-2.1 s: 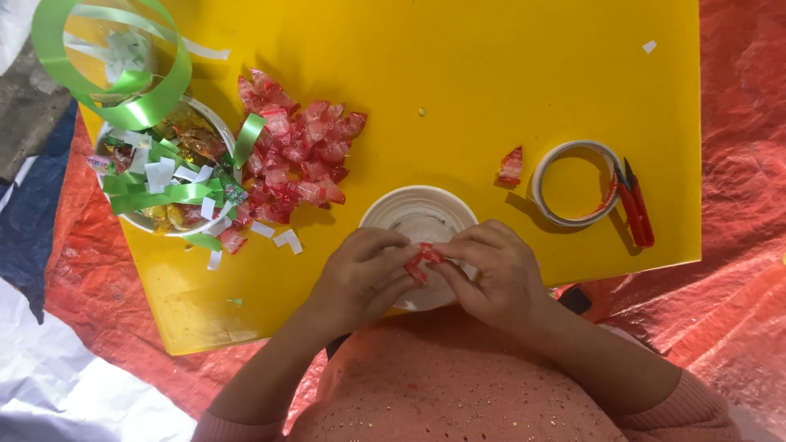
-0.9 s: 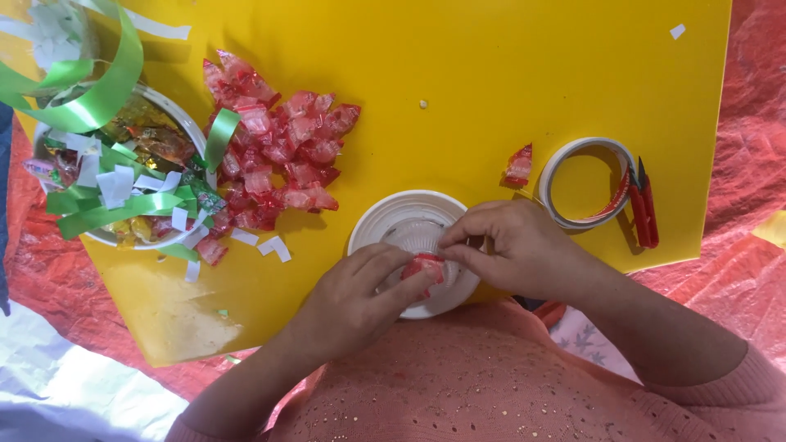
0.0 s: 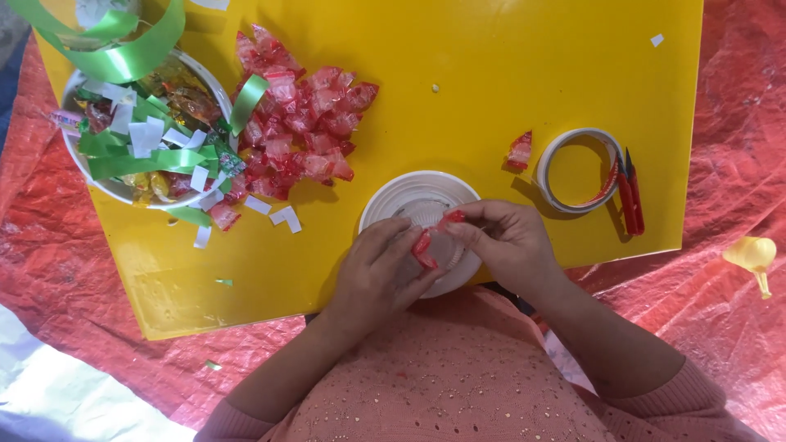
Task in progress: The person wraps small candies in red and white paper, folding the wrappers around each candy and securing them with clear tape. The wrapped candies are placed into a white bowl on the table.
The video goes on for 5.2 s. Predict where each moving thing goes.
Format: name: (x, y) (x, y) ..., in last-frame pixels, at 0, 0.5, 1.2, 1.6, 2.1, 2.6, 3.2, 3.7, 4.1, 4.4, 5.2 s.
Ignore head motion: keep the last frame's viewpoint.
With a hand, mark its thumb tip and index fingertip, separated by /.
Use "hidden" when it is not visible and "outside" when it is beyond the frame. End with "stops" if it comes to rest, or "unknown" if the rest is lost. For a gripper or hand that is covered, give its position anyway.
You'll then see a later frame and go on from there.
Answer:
red and white wrapped candy: (451, 221) (466, 227) (443, 249) (442, 248) (443, 247) hidden hidden hidden hidden hidden hidden
left hand: (434, 269)/(421, 228) (435, 268)/(421, 229) (437, 273)/(424, 233) (437, 273)/(424, 232) (438, 273)/(425, 232) (437, 277)/(418, 232) (446, 269)/(435, 239) (445, 264)/(433, 236) (443, 260)/(431, 234) (445, 258)/(432, 235) (443, 269)/(425, 236)
right hand: (448, 226)/(442, 218) (463, 233)/(462, 223) (446, 256)/(444, 240) (443, 256)/(443, 240) (443, 254)/(441, 239) (444, 249)/(441, 237) (449, 255)/(441, 236) (455, 227)/(443, 222) (442, 221)/(434, 219) (435, 219)/(431, 219) (450, 251)/(438, 230)

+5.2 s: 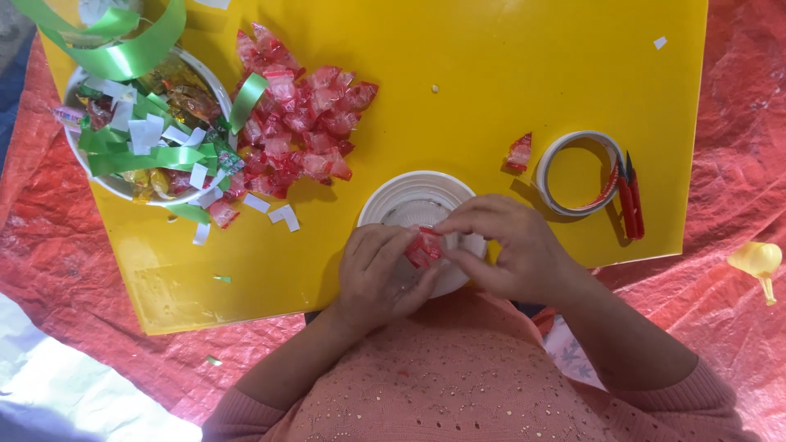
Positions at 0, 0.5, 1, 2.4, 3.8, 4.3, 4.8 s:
left hand: (438, 267)/(420, 234) (430, 268)/(424, 238) (439, 276)/(420, 236) (423, 265)/(425, 237) (424, 267)/(426, 241) (419, 276)/(412, 243) (409, 273)/(406, 256)
right hand: (444, 249)/(433, 228) (440, 240)/(430, 230) (467, 249)/(472, 216) (446, 254)/(441, 239) (449, 249)/(446, 243) (516, 161)/(517, 141) (509, 162)/(507, 152)

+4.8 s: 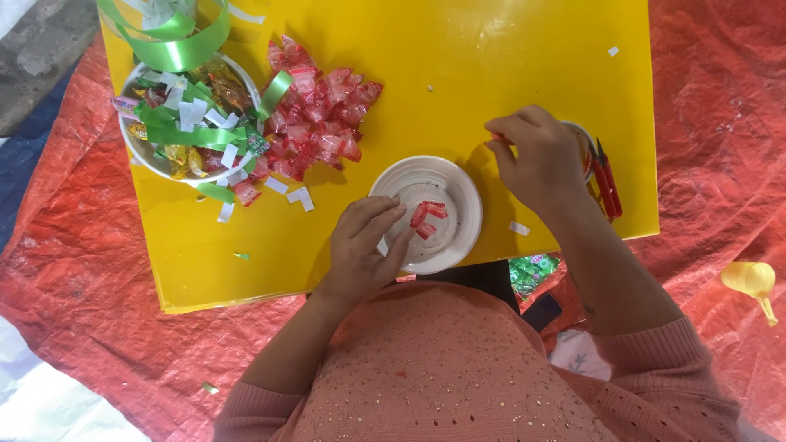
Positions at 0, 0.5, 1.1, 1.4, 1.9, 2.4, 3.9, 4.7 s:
red and white wrapped candy: (497, 136) (455, 263) (456, 301) (455, 304) (454, 301) (466, 294) (435, 144) (434, 144)
left hand: (411, 230)/(408, 210) (440, 286)/(438, 260) (438, 304)/(443, 300) (436, 304)/(441, 304) (442, 304)/(448, 302) (444, 302)/(447, 294) (331, 163)/(325, 140) (338, 234)/(346, 245)
right hand: (493, 139)/(491, 129) (463, 274)/(471, 277) (468, 307)/(465, 318) (457, 312)/(460, 299) (462, 307)/(459, 306) (471, 300)/(473, 283) (431, 120)/(428, 114) (354, 240)/(350, 227)

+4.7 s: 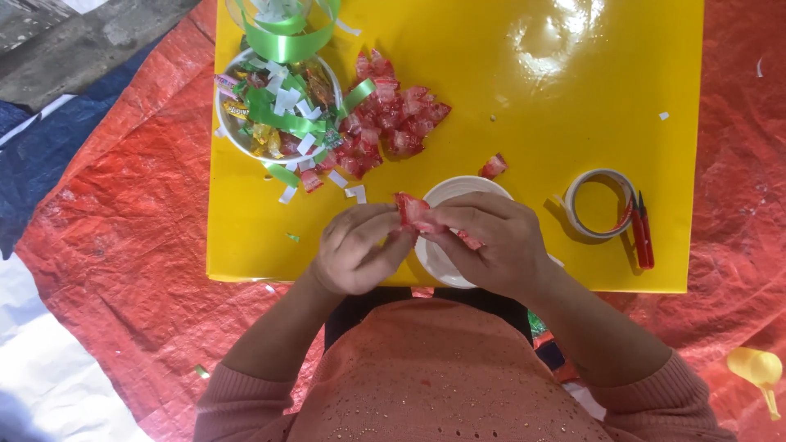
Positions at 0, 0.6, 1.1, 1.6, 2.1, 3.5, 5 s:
red and white wrapped candy: (425, 221) (475, 211) (469, 222) (487, 224) (479, 236) (519, 277) (497, 246)
red and white wrapped candy: (407, 207) (398, 227) (390, 182) (379, 140) hidden hidden hidden
left hand: (408, 228)/(414, 238) (400, 234)/(399, 243) (380, 180)/(378, 185) (378, 145)/(386, 142) (374, 154)/(373, 144) (484, 256)/(491, 234) (482, 254)/(491, 228)
right hand: (426, 234)/(427, 221) (476, 231)/(468, 220) (473, 241)/(461, 222) (493, 221)/(478, 224) (480, 245)/(466, 232) (514, 278)/(516, 268) (496, 249)/(492, 240)

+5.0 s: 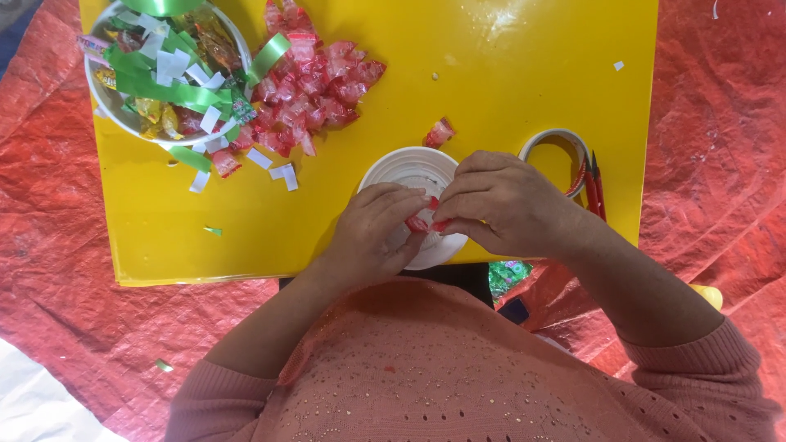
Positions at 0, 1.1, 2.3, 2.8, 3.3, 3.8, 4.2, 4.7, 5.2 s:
left hand: (427, 233)/(432, 205) (424, 235)/(426, 225) (422, 236)/(428, 220) (415, 233)/(418, 205) (413, 229)/(419, 210) (413, 226)/(418, 211) (406, 229)/(405, 213) (413, 218)/(415, 186) (423, 250)/(429, 185)
right hand: (438, 228)/(434, 218) (436, 225)/(432, 211) (436, 222)/(431, 220) (448, 221)/(445, 205) (436, 229)/(436, 209) (436, 223)/(433, 207) (433, 233)/(436, 206) (436, 222)/(443, 195) (434, 227)/(440, 209)

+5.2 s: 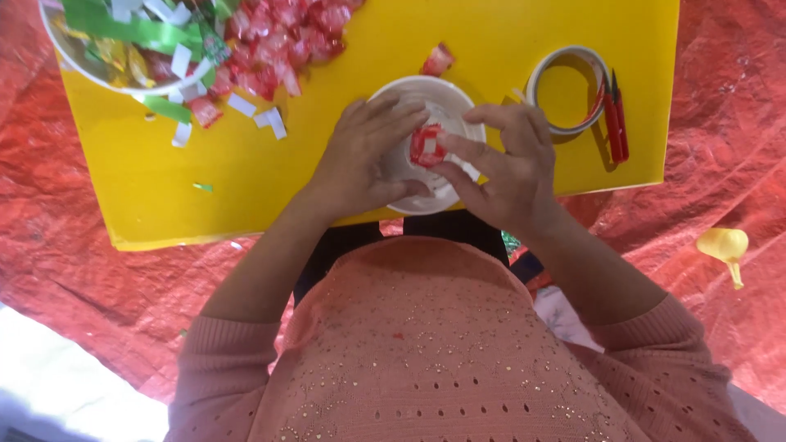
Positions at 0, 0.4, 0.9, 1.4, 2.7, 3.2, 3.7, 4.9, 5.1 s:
clear plastic cup topped with red candies: (427, 146) (431, 144) (423, 146) (409, 151) (429, 151) (431, 150) (430, 153) (427, 142) (422, 131)
left hand: (426, 193)/(427, 117) (440, 178)/(428, 118) (437, 175)/(426, 120) (427, 177)/(426, 121) (418, 173)/(440, 121) (437, 171)/(430, 128) (420, 167)/(439, 130) (420, 167)/(420, 114) (404, 154)/(425, 103)
right hand: (435, 161)/(439, 139) (423, 148)/(445, 144) (450, 135)/(453, 156) (425, 144)/(427, 142) (430, 152)/(441, 145) (448, 150)/(447, 136) (443, 139)/(444, 132) (446, 176)/(455, 142) (438, 191)/(438, 162)

